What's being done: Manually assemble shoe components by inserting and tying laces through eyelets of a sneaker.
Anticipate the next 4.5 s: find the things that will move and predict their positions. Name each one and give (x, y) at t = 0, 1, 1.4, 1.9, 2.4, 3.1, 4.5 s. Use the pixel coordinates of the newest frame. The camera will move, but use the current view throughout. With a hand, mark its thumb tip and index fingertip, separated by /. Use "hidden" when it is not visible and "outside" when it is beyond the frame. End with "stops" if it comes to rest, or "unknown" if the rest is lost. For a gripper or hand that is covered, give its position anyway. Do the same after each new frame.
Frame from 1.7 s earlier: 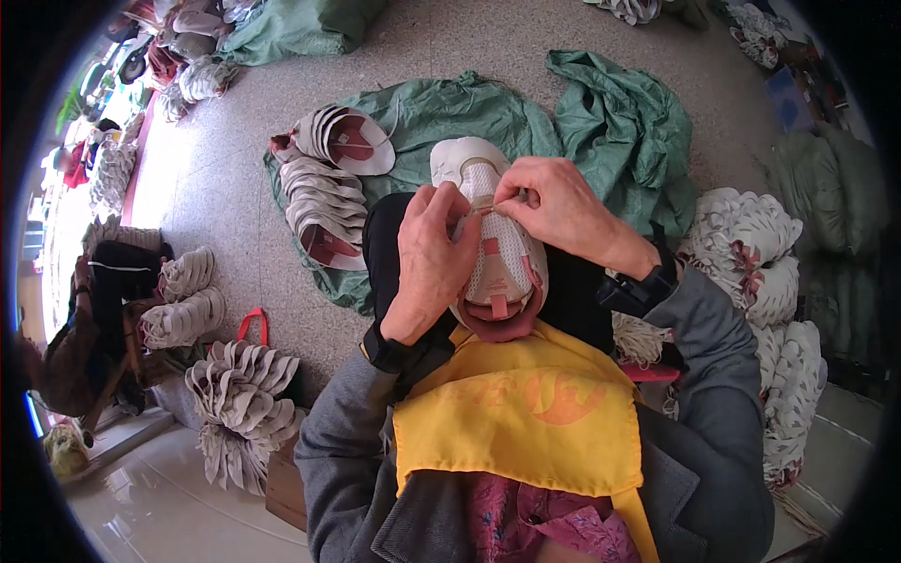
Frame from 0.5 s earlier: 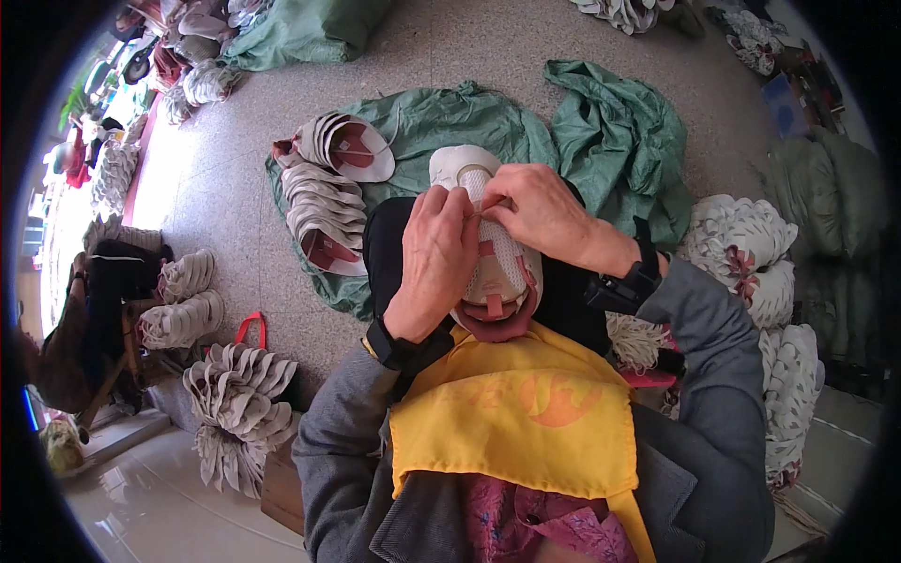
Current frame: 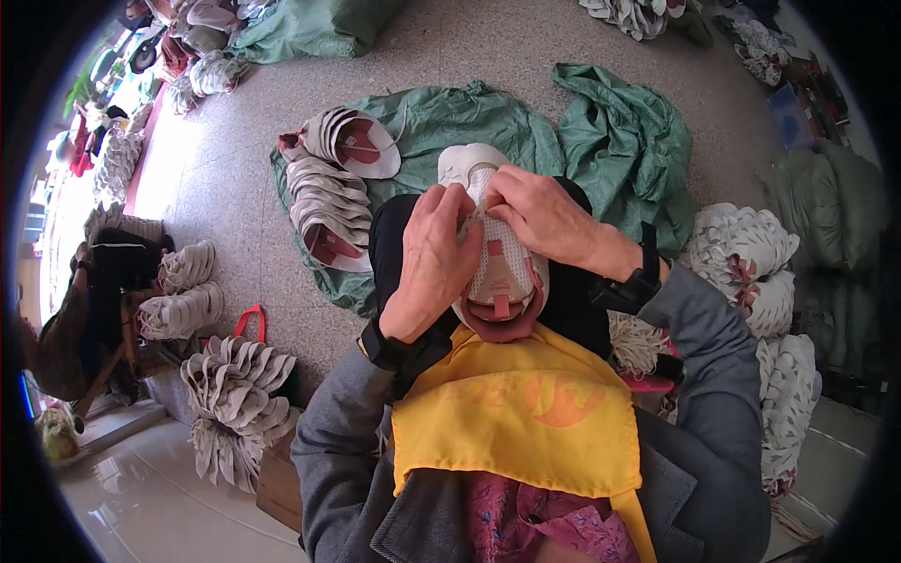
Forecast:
left hand: (472, 226)/(465, 213) (404, 228)/(396, 222) (443, 226)/(445, 211) (382, 237)/(377, 232) (375, 249)/(377, 241) (375, 242)/(373, 241) (197, 270)/(197, 271)
right hand: (498, 211)/(497, 201) (533, 217)/(528, 207) (535, 219)/(528, 204) (556, 214)/(548, 204) (575, 234)/(570, 226) (630, 255)/(624, 252) (731, 209)/(727, 196)

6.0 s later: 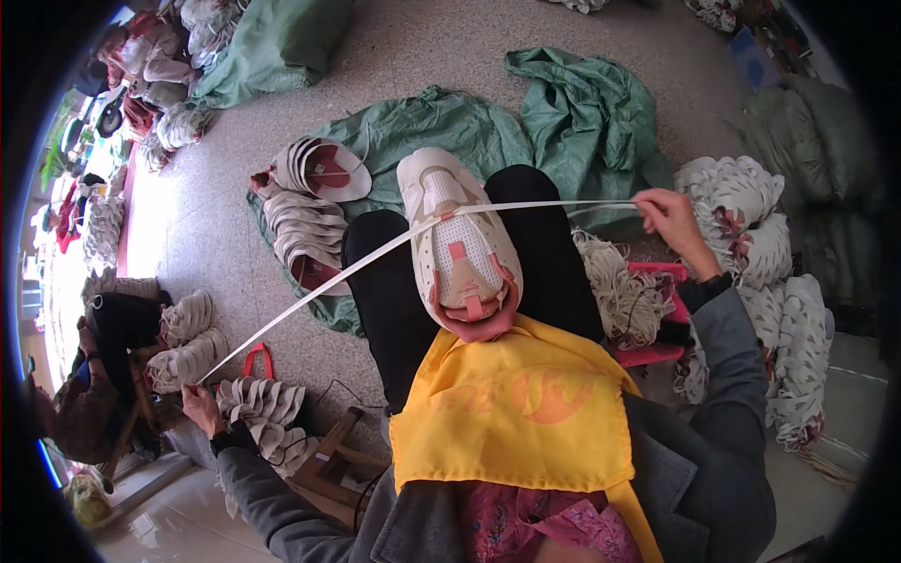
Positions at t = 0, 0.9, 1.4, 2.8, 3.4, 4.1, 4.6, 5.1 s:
left hand: (193, 385)/(191, 386) (188, 386)/(187, 385) (178, 375)/(177, 374) (406, 259)/(400, 258) (412, 229)/(408, 233) (418, 222)/(409, 226) (427, 221)/(413, 221) (427, 225)/(411, 224)
right hand: (642, 201)/(635, 201) (748, 228)/(744, 228) (769, 213)/(767, 216) (484, 191)/(471, 166) (474, 197)/(471, 187) (476, 205)/(473, 194) (475, 203)/(475, 194) (474, 203)/(482, 191)

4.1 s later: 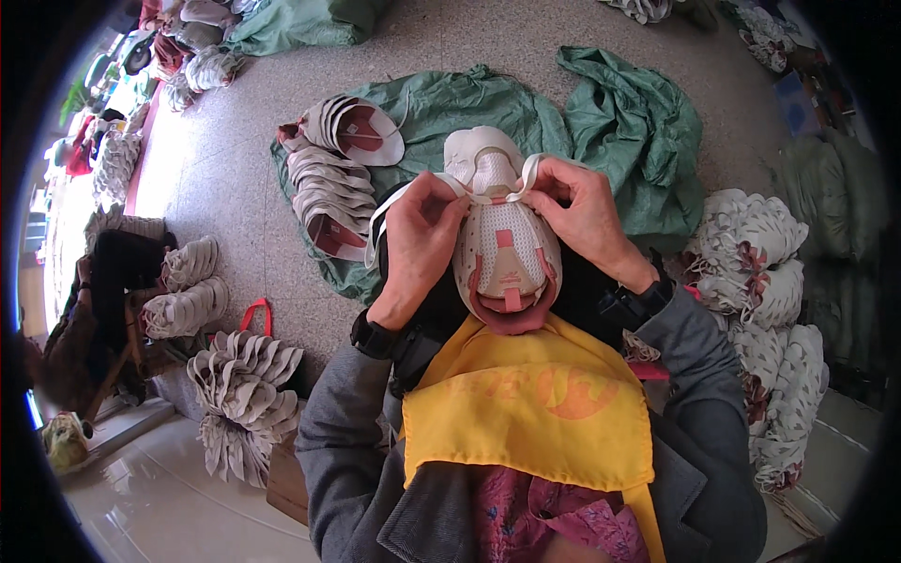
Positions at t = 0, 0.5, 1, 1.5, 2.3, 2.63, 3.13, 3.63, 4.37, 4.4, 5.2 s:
white and pink sneaker upper: (503, 232) (502, 232) (500, 230) (502, 229) (510, 233) (514, 232) (506, 230) (494, 212) (497, 243) (498, 243) (506, 233)
flat white shoelace: (496, 200) (496, 199) (498, 197) (502, 197) (507, 202) (509, 201) (497, 199) (520, 194) (489, 202) (490, 202) (507, 267)
left hand: (463, 201)/(452, 203) (472, 201)/(458, 198) (471, 205)/(456, 201) (483, 205)/(465, 199) (510, 214)/(483, 181) (509, 213)/(481, 182) (489, 224)/(473, 194) (473, 219)/(469, 197) (471, 218)/(476, 200) (471, 217)/(475, 200) (470, 205)/(468, 195)
right hand: (525, 194)/(524, 183) (523, 192)/(525, 183) (524, 192)/(534, 181) (532, 217)/(532, 191) (540, 202)/(535, 198) (537, 203)/(533, 194) (536, 213)/(533, 207) (502, 253)/(500, 240) (489, 211)/(493, 205) (488, 212)/(494, 204) (540, 292)/(552, 285)

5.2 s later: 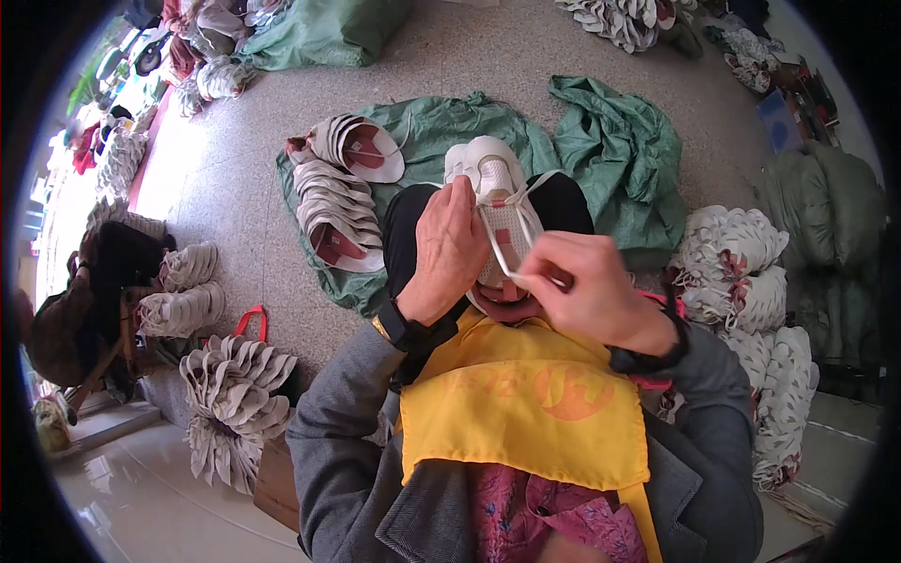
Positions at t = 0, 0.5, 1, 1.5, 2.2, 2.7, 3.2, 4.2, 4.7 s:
flat white shoelace: (503, 253) (536, 196) (533, 177) (521, 173) (521, 191) (538, 201) (521, 181) (533, 170) (528, 176)
left hand: (468, 207)/(467, 197) (517, 207)/(510, 196) (525, 182)/(524, 191) (517, 184)/(515, 189) (503, 225)/(500, 185) (496, 222)/(489, 186) (484, 185)/(499, 174) (509, 207)/(508, 192) (503, 186)/(502, 172)
right hand: (532, 275)/(543, 268) (570, 185)/(578, 186) (546, 144)/(535, 146) (526, 163)/(518, 162) (518, 124)/(521, 131) unknown

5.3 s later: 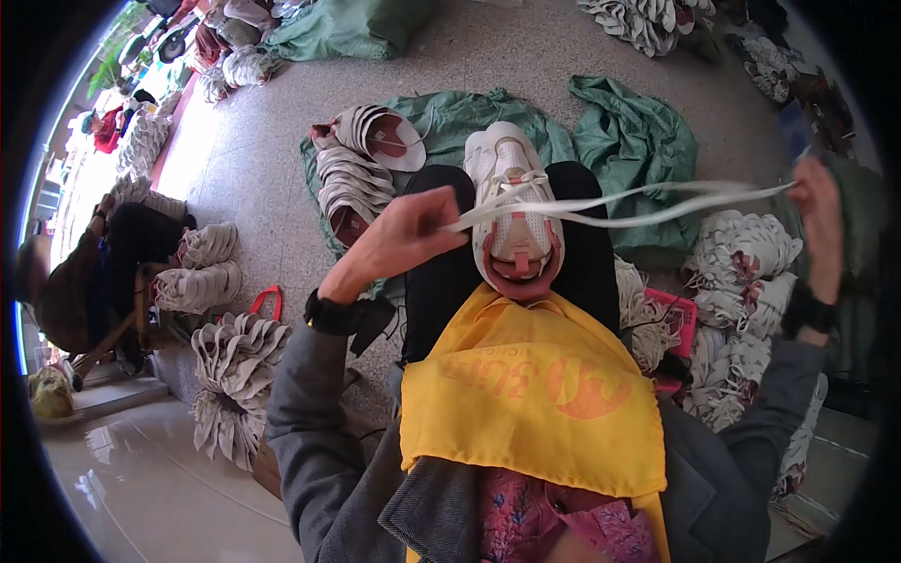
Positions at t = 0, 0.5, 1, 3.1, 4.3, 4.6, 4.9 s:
left hand: (461, 239)/(443, 234) (367, 237)/(355, 237) (491, 186)/(487, 177) (490, 196)/(484, 193) (474, 221)/(459, 224) (447, 234)/(429, 236) (452, 214)/(435, 215)
right hand: (801, 159)/(796, 153) (558, 171)/(557, 167) (526, 177)/(528, 178) (533, 190)/(538, 184) (530, 208)/(543, 201) (530, 209)/(540, 201) (524, 210)/(531, 202)

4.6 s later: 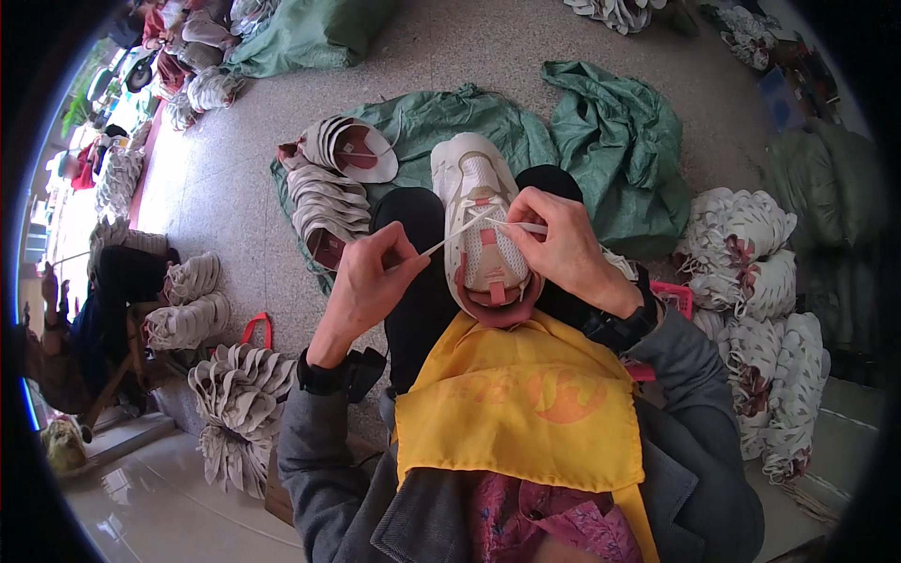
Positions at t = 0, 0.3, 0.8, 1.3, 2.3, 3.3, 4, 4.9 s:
left hand: (421, 260)/(403, 264) (423, 240)/(405, 245) (423, 238)/(403, 237) (400, 258)/(396, 256) (290, 283)/(279, 284) (207, 321)/(205, 319) (392, 334)/(385, 339) (405, 281)/(395, 282)
right hand: (508, 225)/(519, 216) (502, 227)/(509, 218) (523, 231)/(527, 227) (588, 231)/(586, 228) (738, 220)/(735, 214) (736, 228)/(734, 233) (575, 248)/(566, 252) (560, 210)/(549, 213)

